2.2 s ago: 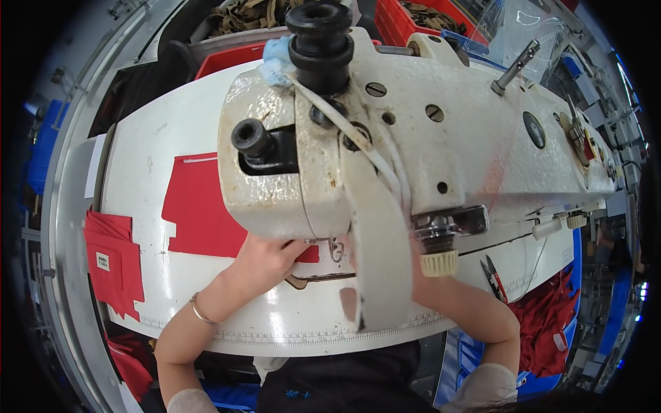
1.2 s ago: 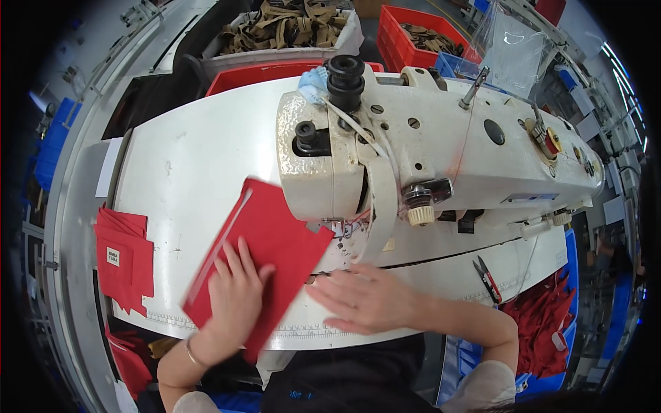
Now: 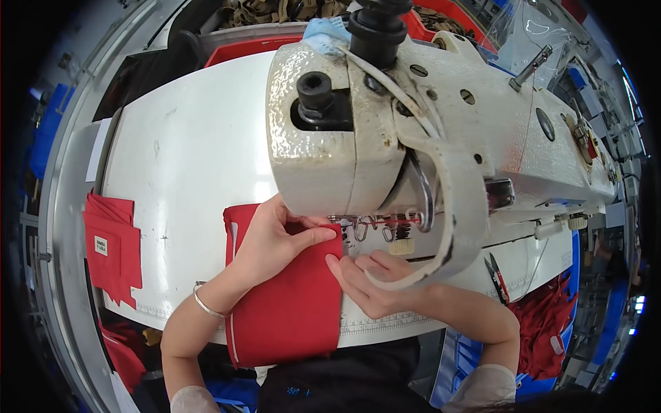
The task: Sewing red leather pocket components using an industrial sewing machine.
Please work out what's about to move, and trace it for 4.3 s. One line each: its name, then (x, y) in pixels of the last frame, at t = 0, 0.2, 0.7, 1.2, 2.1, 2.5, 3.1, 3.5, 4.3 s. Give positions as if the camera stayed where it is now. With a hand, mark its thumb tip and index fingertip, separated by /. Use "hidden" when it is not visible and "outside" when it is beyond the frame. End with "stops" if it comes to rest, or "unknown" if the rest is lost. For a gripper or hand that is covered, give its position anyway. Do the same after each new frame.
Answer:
red fabric pouch with white trim: (286, 287) (286, 287) (288, 295) (294, 288) (292, 287) (289, 279) (287, 292) (288, 282) (281, 240)
left hand: (332, 234)/(322, 214) (331, 234)/(323, 214) (323, 241)/(326, 227) (313, 242)/(324, 229) (312, 232)/(322, 218) (318, 375)/(326, 365) (296, 381)/(306, 374) (307, 377)/(317, 371) (333, 278)/(336, 246)
right hand: (358, 276)/(339, 257) (359, 276)/(338, 256) (353, 280)/(338, 257) (357, 263)/(344, 240) (355, 274)/(339, 249) (351, 361)/(337, 354) (351, 364)/(329, 356) (351, 378)/(336, 371) (366, 338)/(355, 321)

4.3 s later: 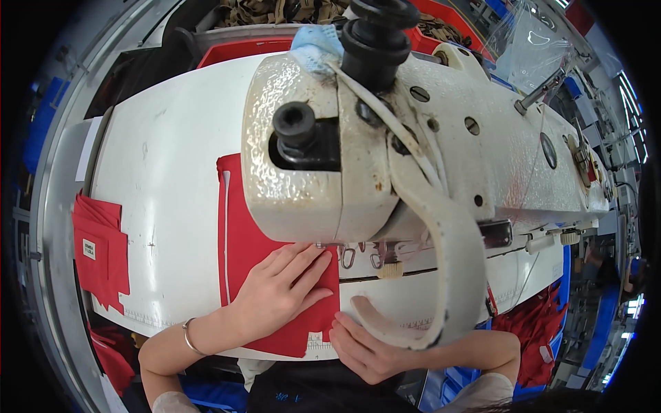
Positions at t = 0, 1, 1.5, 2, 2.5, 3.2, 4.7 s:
red fabric pouch with white trim: (268, 250) (235, 185) (231, 168) (236, 131) (219, 276) (228, 264) (227, 245)
left hand: (321, 289)/(324, 258) (289, 268)/(309, 250) (289, 225)/(304, 214) (266, 200)/(282, 171) (293, 253)/(278, 246) (309, 250)/(307, 238) (299, 254)/(310, 242)
right hand: (354, 349)/(343, 333) (348, 284)/(331, 263) (356, 272)/(352, 261) (346, 270)/(359, 267) (321, 333)/(304, 302) (344, 295)/(328, 275) (348, 275)/(339, 262)

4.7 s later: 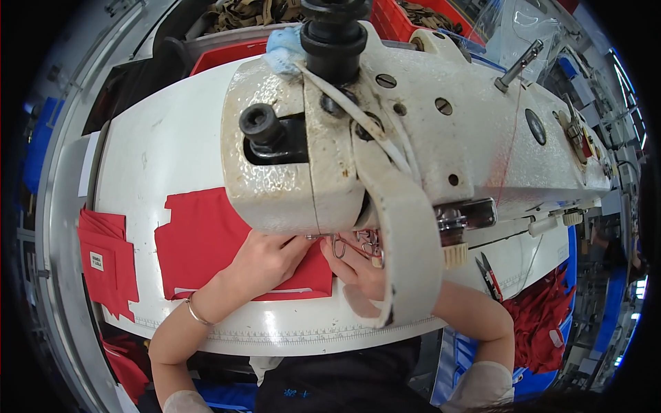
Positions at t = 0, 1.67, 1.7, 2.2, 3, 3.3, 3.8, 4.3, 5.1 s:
red fabric pouch with white trim: (229, 246) (242, 249) (242, 248) (236, 249) (204, 226) (198, 224) (198, 223) (200, 218) (221, 189)
left hand: (301, 249)/(310, 237) (301, 297)/(310, 281) (300, 298)/(310, 282) (307, 288)/(318, 265) (296, 252)/(305, 240) (285, 267)/(313, 245) (287, 256)/(301, 244) (290, 236)/(306, 223) (288, 230)/(290, 211)
right hand: (351, 267)/(340, 255) (339, 287)/(328, 280) (341, 288)/(330, 280) (358, 300)/(345, 281) (349, 269)/(336, 257) (354, 269)/(340, 262) (356, 264)/(347, 256) (358, 253)/(358, 248) (359, 252)/(352, 240)

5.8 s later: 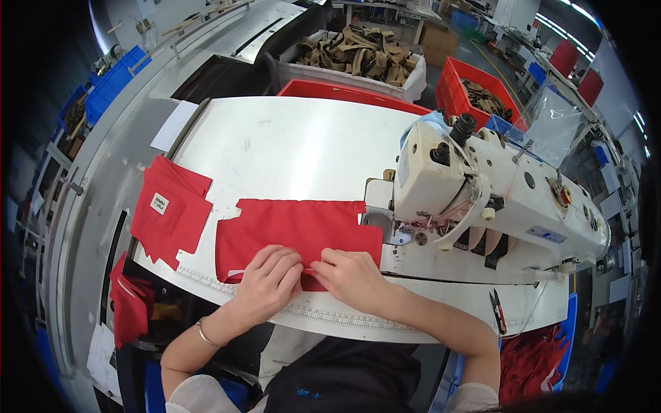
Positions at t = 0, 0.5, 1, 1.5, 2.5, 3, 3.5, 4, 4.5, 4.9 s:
red fabric pouch with white trim: (299, 233) (290, 285) (328, 312) (338, 345) (273, 303) (320, 260) (334, 263) (338, 253) (339, 250) (316, 234)
left hand: (293, 281)/(298, 265) (300, 277)/(329, 253) (265, 402)/(286, 386) (343, 309)/(345, 297) (296, 248)/(302, 241) (369, 253)/(371, 250) (377, 243)/(383, 230) (369, 232)/(378, 202) (365, 229)/(375, 200) (378, 269)/(384, 254)
right hand: (318, 277)/(317, 262) (315, 333)/(318, 312) (370, 293)/(381, 293) (383, 327)/(390, 318) (330, 310)/(332, 294) (373, 305)/(368, 287) (387, 302)/(383, 283) (392, 295)/(392, 285) (394, 286)/(390, 265) (397, 279)/(394, 263)

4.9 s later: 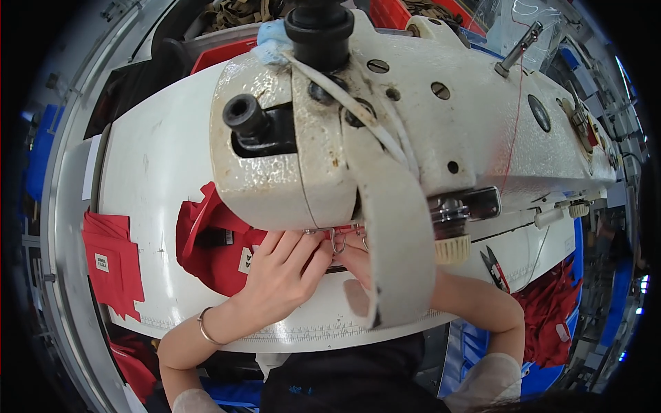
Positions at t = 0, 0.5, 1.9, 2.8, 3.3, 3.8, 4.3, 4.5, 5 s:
red fabric pouch with white trim: (232, 248) (233, 246) (213, 199) (230, 176) (238, 281) (279, 351) (298, 393) (299, 395) (210, 401)
left hand: (323, 264)/(322, 247) (303, 274)/(320, 255) (298, 244)/(311, 228) (207, 227)/(209, 208) (176, 292)/(191, 260) (220, 342)/(198, 325) (274, 368)/(266, 355) (272, 371)/(263, 360) (184, 362)/(180, 363)
right hand: (354, 265)/(342, 250) (355, 267)/(341, 252) (359, 257)/(365, 256) (344, 259)/(332, 238) (268, 336)/(267, 282) (305, 348)/(304, 334) (334, 386)/(325, 378) (342, 385)/(333, 382) (273, 386)/(273, 392)

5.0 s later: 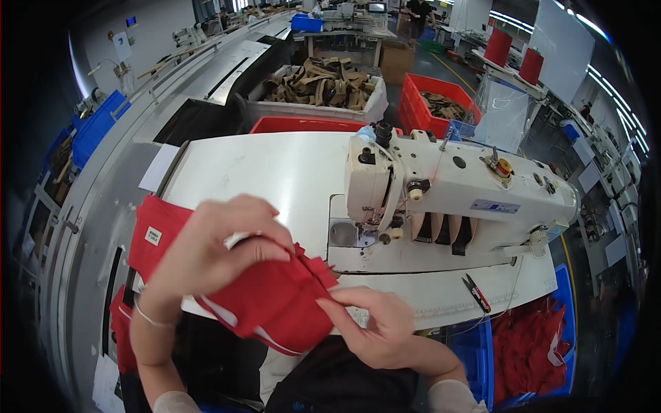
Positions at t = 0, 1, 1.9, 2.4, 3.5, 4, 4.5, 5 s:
red fabric pouch with white trim: (274, 299) (309, 276) (311, 265) (285, 225) (283, 202) (252, 252) (295, 278) (577, 342)
left hand: (279, 255)/(281, 250) (338, 251)/(346, 238) (332, 246)/(342, 231) (330, 274)/(347, 259) (328, 226)/(336, 213) (238, 227)/(248, 210) (221, 250)/(226, 239) (327, 303)/(332, 265)
right hand: (319, 303)/(327, 288) (360, 305)/(356, 288) (367, 293)/(366, 287) (371, 284)/(369, 273) (360, 273)/(374, 277) (326, 282)/(326, 266) (334, 276)/(345, 264) (550, 355)/(558, 343)

